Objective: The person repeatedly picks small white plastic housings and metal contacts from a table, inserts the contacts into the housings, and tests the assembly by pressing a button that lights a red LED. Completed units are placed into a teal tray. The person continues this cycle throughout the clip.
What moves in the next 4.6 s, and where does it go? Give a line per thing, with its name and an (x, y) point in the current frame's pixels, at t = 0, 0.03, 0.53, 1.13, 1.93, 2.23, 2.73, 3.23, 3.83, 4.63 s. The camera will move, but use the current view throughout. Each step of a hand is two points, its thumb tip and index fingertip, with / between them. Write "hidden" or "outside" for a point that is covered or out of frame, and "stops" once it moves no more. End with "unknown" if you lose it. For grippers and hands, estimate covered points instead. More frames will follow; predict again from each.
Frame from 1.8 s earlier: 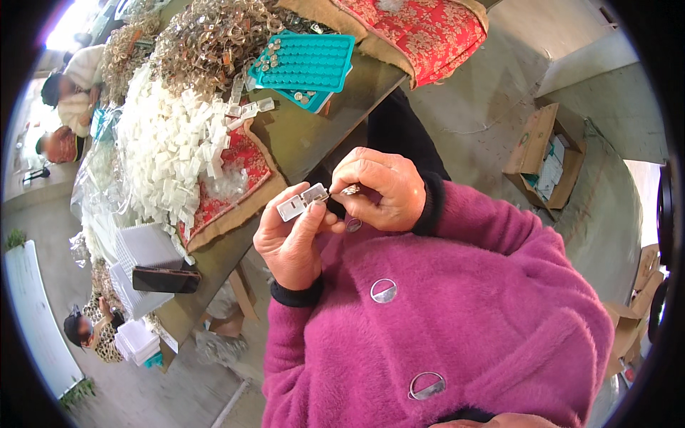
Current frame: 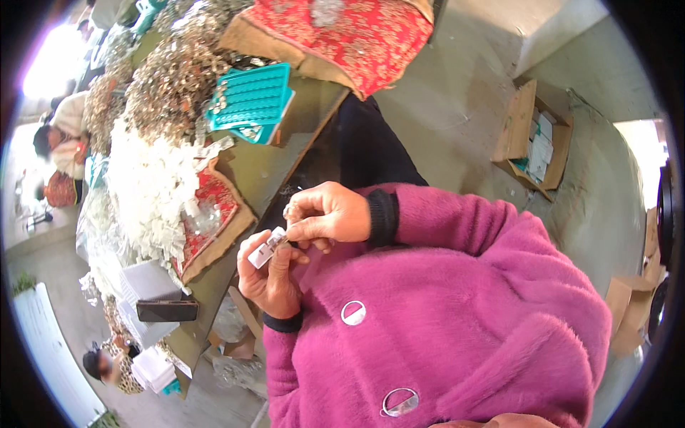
white plastic battery housing: (268, 247) (266, 244) (228, 177) (223, 163) (232, 156) (229, 147) (237, 144) (227, 145) (220, 158) (221, 194)
coiled LED wire with contact board: (289, 212) (288, 209) (254, 153) (242, 153) (246, 141) (248, 137) (246, 138) (244, 139) (225, 141) hidden
left hand: (282, 248)/(263, 232) (280, 245)/(263, 229) (228, 182)/(231, 164) (231, 168)/(224, 152) (245, 168)/(233, 148) (236, 159)/(234, 141) (244, 162)/(237, 141) (225, 155)/(235, 139) (232, 169)/(214, 155) (227, 206)/(217, 180)
right hand: (288, 231)/(298, 235) (288, 229)/(298, 232) (252, 158)/(252, 140) (243, 111)/(244, 103) (237, 148)/(253, 144) (249, 106)/(248, 101) (237, 146)/(223, 141) (245, 114)/(239, 107) (226, 160)/(240, 162) (227, 189)/(238, 201)

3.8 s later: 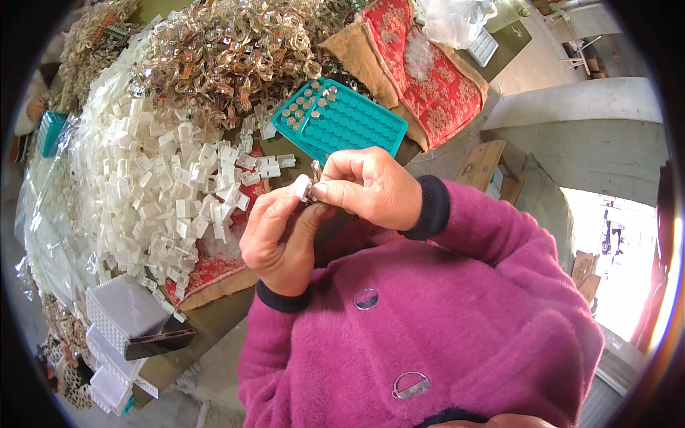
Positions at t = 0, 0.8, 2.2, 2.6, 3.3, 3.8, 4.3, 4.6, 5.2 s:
white plastic battery housing: (304, 189) (290, 229) (280, 260) (263, 266) (290, 259) (290, 243) (286, 240) (283, 243) (177, 226)
coiled LED wire with contact board: (317, 171) hidden (304, 260) (290, 273) (316, 270) (298, 272) (281, 274) (282, 276) hidden
left hand: (316, 205)/(301, 186) (298, 244)/(280, 209) (285, 268)/(270, 254) (267, 278)/(249, 261) (283, 267)/(269, 255) (282, 254)/(275, 231) (275, 244)/(276, 223) (277, 246)/(278, 227) (168, 238)/(162, 206)
right hand: (312, 194)/(322, 198) (309, 228)/(311, 239) (347, 232)/(336, 214) (352, 229)/(347, 224) (353, 221)/(345, 217) (319, 229)/(305, 228) (299, 234)/(298, 226) (296, 240)/(296, 234) (259, 146)/(243, 136)

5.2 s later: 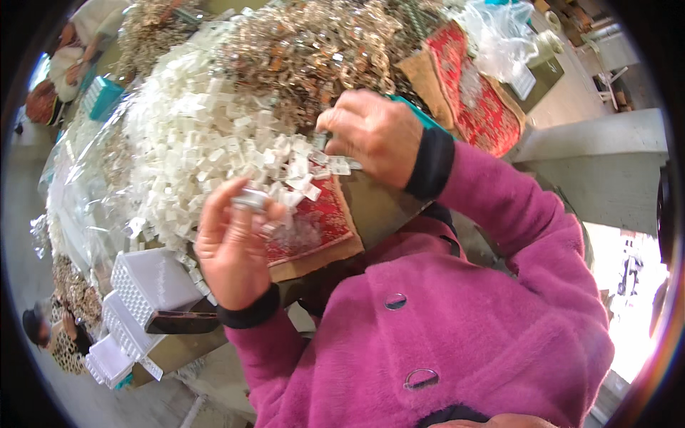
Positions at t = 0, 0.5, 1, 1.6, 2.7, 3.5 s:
coiled LED wire with contact board: hidden (309, 84) (276, 152) (329, 233) (344, 227) (344, 204)
white plastic battery housing: hidden hidden hidden hidden (285, 215) (302, 195)
left hand: (241, 209)/(238, 178) (161, 165)/(136, 152) (276, 158)/(270, 139) (327, 236)/(320, 225) (285, 229)/(274, 213) (315, 216)/(303, 200)
right hand: (337, 144)/(326, 131) (319, 95)/(312, 84) (289, 156)/(279, 136) (343, 227)/(338, 220) (342, 219)/(340, 211) (331, 186)/(329, 179)

